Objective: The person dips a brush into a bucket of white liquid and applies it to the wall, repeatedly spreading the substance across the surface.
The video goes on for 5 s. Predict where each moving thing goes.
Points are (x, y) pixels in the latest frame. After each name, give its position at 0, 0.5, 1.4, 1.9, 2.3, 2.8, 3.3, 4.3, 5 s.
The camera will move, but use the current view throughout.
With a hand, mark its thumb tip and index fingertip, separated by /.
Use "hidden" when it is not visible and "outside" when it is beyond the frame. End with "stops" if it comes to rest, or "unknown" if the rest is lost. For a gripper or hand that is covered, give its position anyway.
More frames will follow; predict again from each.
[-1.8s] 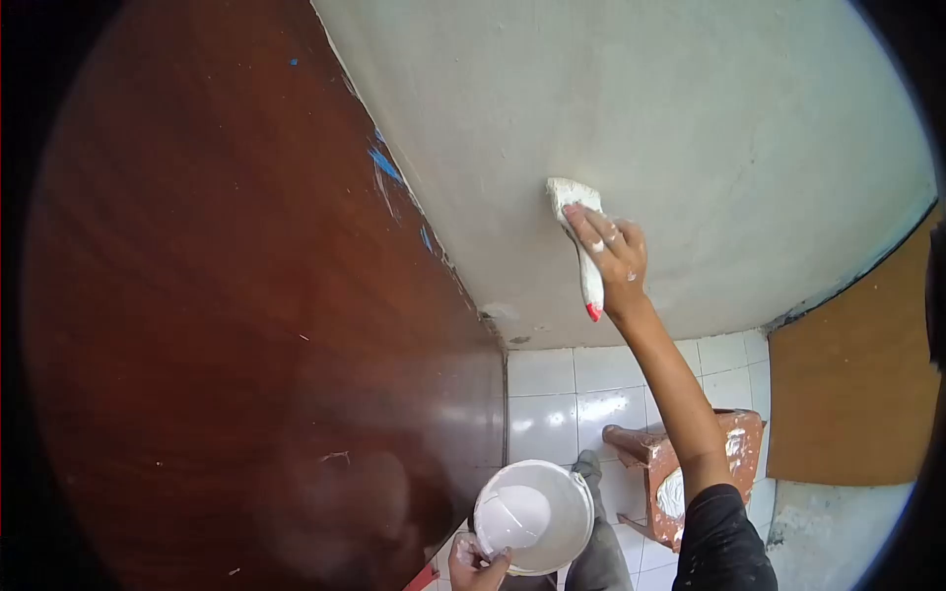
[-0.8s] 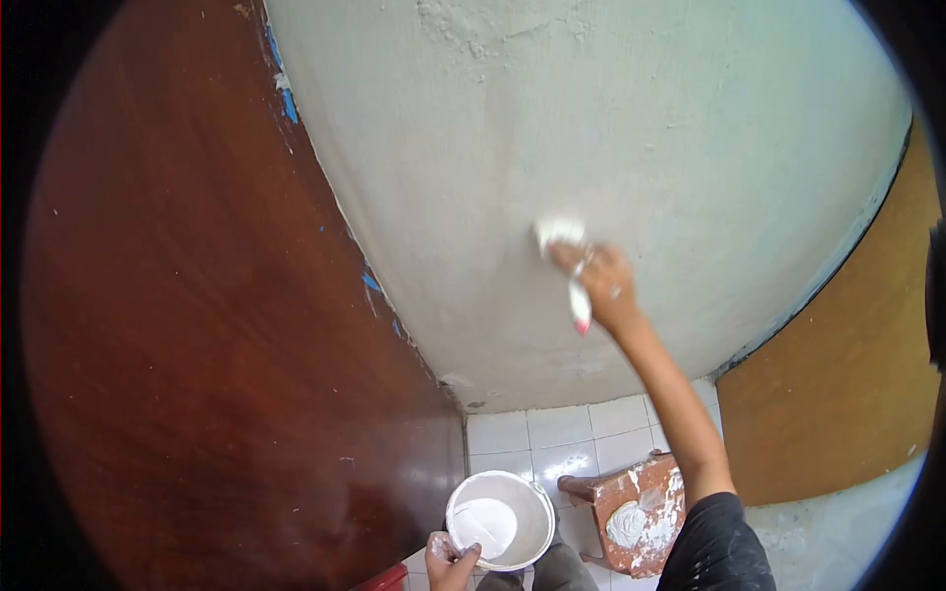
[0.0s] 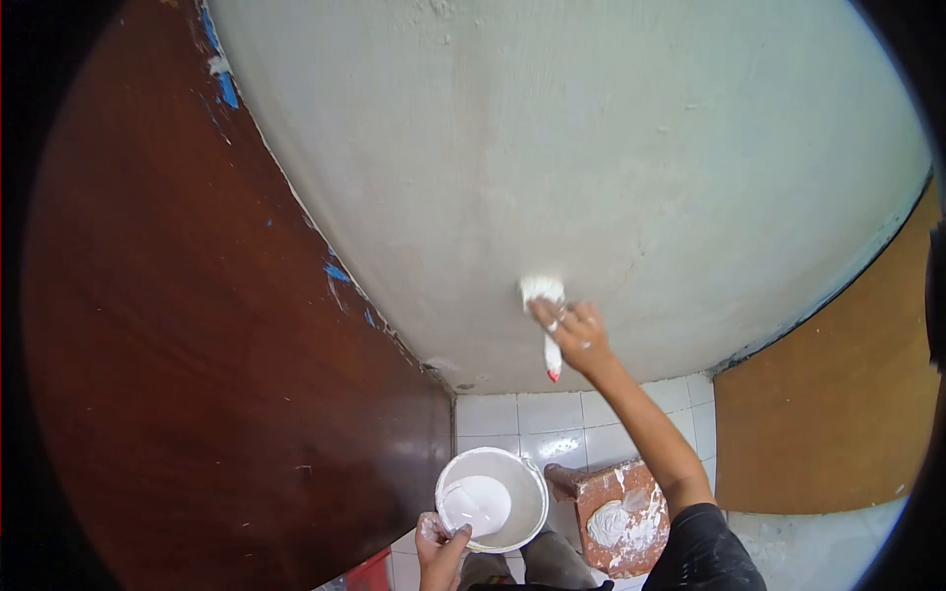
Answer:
white paintbrush with red tip: (547, 321) (571, 239) (516, 366) (486, 324) (470, 360) (470, 368) (560, 432) (626, 473) (663, 403)
paint bucket with white interior: (492, 499) (478, 514) (474, 524) (472, 526) (464, 529) (460, 529) (467, 521) (581, 482) (592, 409)
left hand: (465, 526)/(451, 522) (456, 542)/(436, 539) (454, 549)/(430, 528) (451, 552)/(439, 544) (443, 556)/(432, 551) (440, 554)/(426, 540) (450, 552)/(422, 553) (575, 542)/(549, 531) (570, 438)/(538, 431)
right hand: (553, 319)/(535, 301) (576, 240)/(554, 205) (522, 366)/(506, 354) (487, 326)/(472, 308) (477, 363)/(460, 349) (476, 372)/(462, 358) (553, 427)/(555, 410) (613, 483)/(624, 463) (652, 400)/(658, 389)

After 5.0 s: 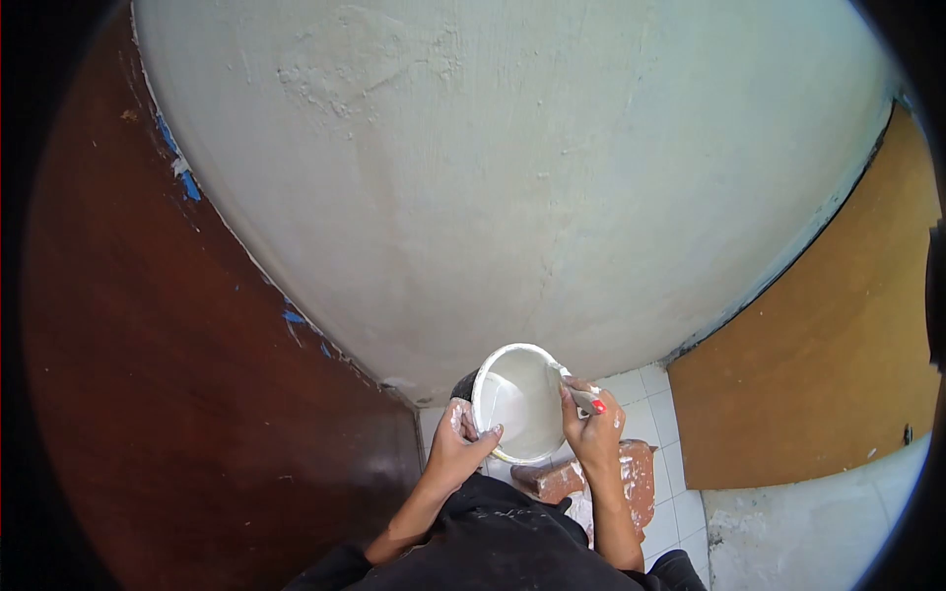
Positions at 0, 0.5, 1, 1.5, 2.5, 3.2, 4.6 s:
white paintbrush with red tip: (578, 393) (592, 361) (617, 60) (643, 41) (546, 186) (534, 242) (569, 238)
paint bucket with white interior: (517, 403) (499, 392) (464, 393) (454, 426) (439, 464) (430, 469) (434, 456)
left hand: (501, 429)/(474, 425) (478, 412)/(458, 404) (440, 413)/(416, 410) (425, 447)/(406, 439) (413, 489)/(400, 481) (404, 492)/(389, 488) (404, 480)/(392, 471)
right hand: (568, 391)/(572, 382) (591, 351)/(595, 349) (616, 69)/(606, 25) (630, 46)/(618, 4) (567, 188)/(525, 159) (552, 245)/(518, 218) (584, 234)/(557, 210)

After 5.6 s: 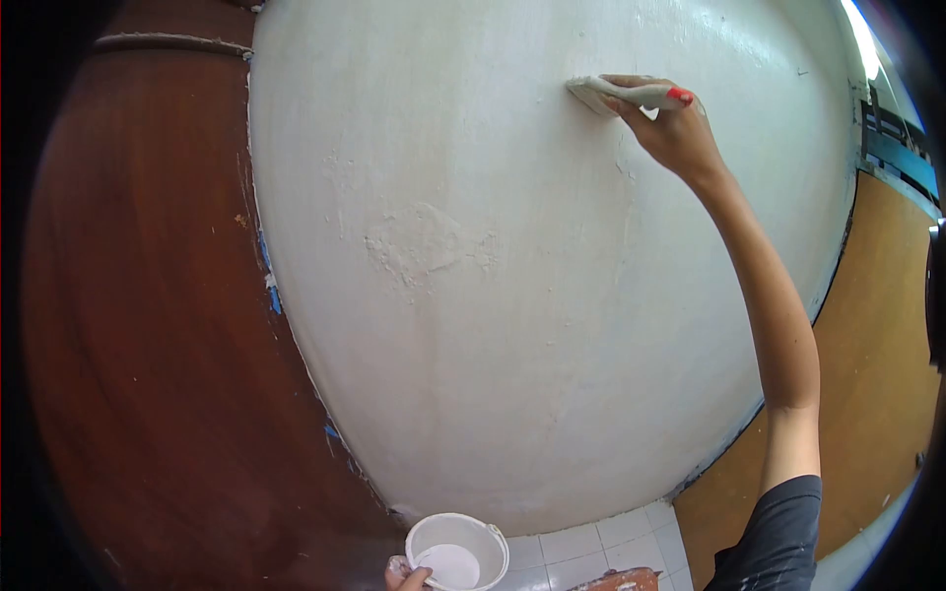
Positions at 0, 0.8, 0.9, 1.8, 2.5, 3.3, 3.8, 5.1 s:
white paintbrush with red tip: (624, 95) (555, 184) (533, 276) (530, 7) (537, 193) (516, 371) (491, 431) (470, 510)
paint bucket with white interior: (457, 553) (438, 528) (436, 525) (425, 526) (425, 552) (428, 578) (427, 590) outside
left hand: (428, 568)/(416, 557) (406, 542)/(402, 537) (405, 539)/(401, 533) (397, 538)/(393, 531) (396, 568)/(387, 558) outside/(390, 590) outside outside
right hand: (616, 108)/(606, 90) (564, 193)/(532, 169) (543, 282)/(513, 264) (528, 22)/(516, 11) (549, 209)/(520, 169) (529, 371)/(505, 344) (495, 432)/(483, 412) (475, 511)/(463, 499)

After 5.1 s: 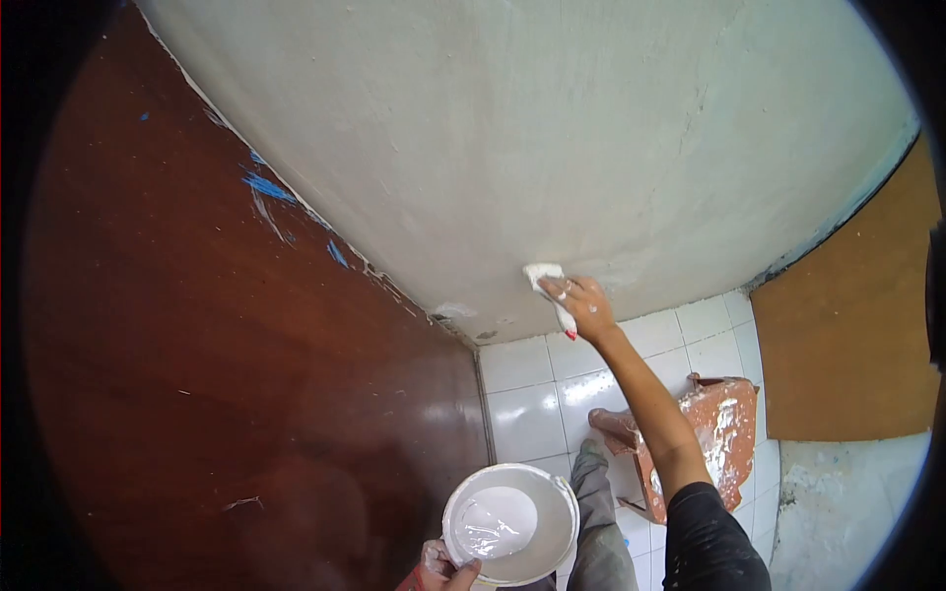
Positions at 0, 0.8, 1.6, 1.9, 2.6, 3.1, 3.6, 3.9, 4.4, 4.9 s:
white paintbrush with red tip: (556, 297) (581, 262) (615, 186) (616, 182) (595, 276) (623, 218) (704, 107) (731, 68) hidden hidden
paint bucket with white interior: (510, 525) (520, 526) (518, 520) (512, 530) (517, 515) (521, 512) (533, 511) (555, 496) (575, 476) (538, 439)
left hand: (475, 562)/(462, 549) (478, 565)/(467, 550) (470, 559)/(456, 547) (464, 571)/(449, 558) (484, 557)/(468, 547) (487, 551)/(472, 539) (493, 556)/(477, 544) (506, 551)/(487, 541) (508, 530)/(489, 520) (461, 487)/(452, 465)
right hand: (562, 297)/(543, 278) (588, 269)/(565, 244) (621, 191)/(594, 159) (626, 185)/(598, 151) (601, 276)/(582, 260) (632, 220)/(609, 196) (706, 119)/(684, 67) (734, 77)/(706, 28) unknown

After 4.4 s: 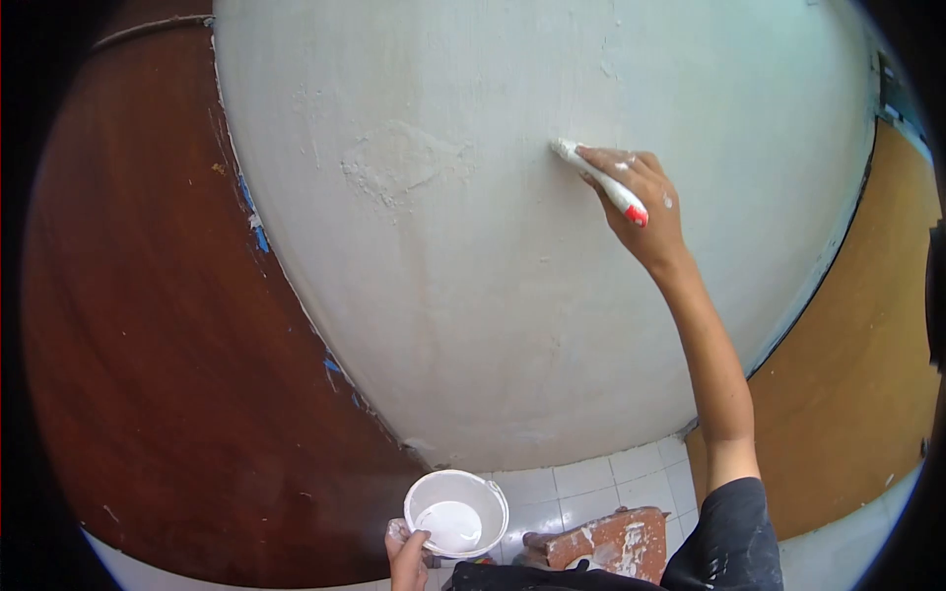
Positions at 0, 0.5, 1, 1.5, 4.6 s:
white paintbrush with red tip: (599, 176) (599, 185) (575, 278) (592, 177) outside
paint bucket with white interior: (457, 514) (442, 495) (446, 497) (448, 491) (411, 471)
left hand: (424, 533)/(417, 527) (407, 510)/(404, 501) (411, 510)/(405, 501) (413, 507)/(408, 500) (380, 495)/(382, 486)
right hand: (599, 195)/(584, 166) (598, 196)/(579, 179) (585, 266)/(554, 252) (601, 188)/(564, 161) outside

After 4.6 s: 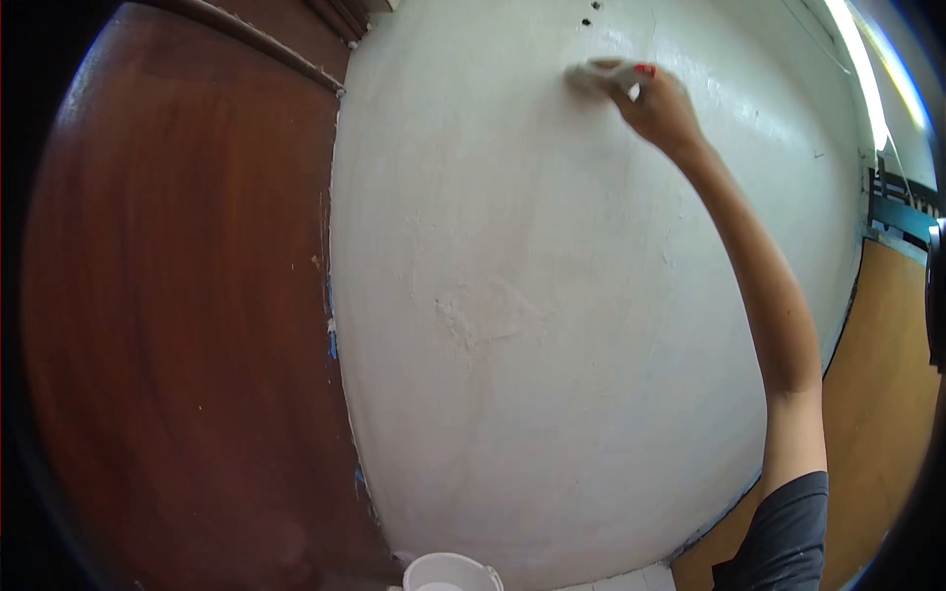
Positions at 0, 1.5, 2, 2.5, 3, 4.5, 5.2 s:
white paintbrush with red tip: (608, 77) (540, 430) (521, 456) (476, 542) (459, 564) (527, 576) (602, 567)
paint bucket with white interior: (451, 576) outside outside outside outside (504, 569) (548, 578)
left hand: outside/(417, 589) outside outside outside outside outside/(479, 590) outside/(517, 590)
right hand: (609, 79)/(597, 61) (542, 434)/(526, 415) (517, 462)/(507, 441) (481, 543)/(467, 530) (464, 565)/(452, 553) (516, 577)/(526, 572) (593, 567)/(596, 561)

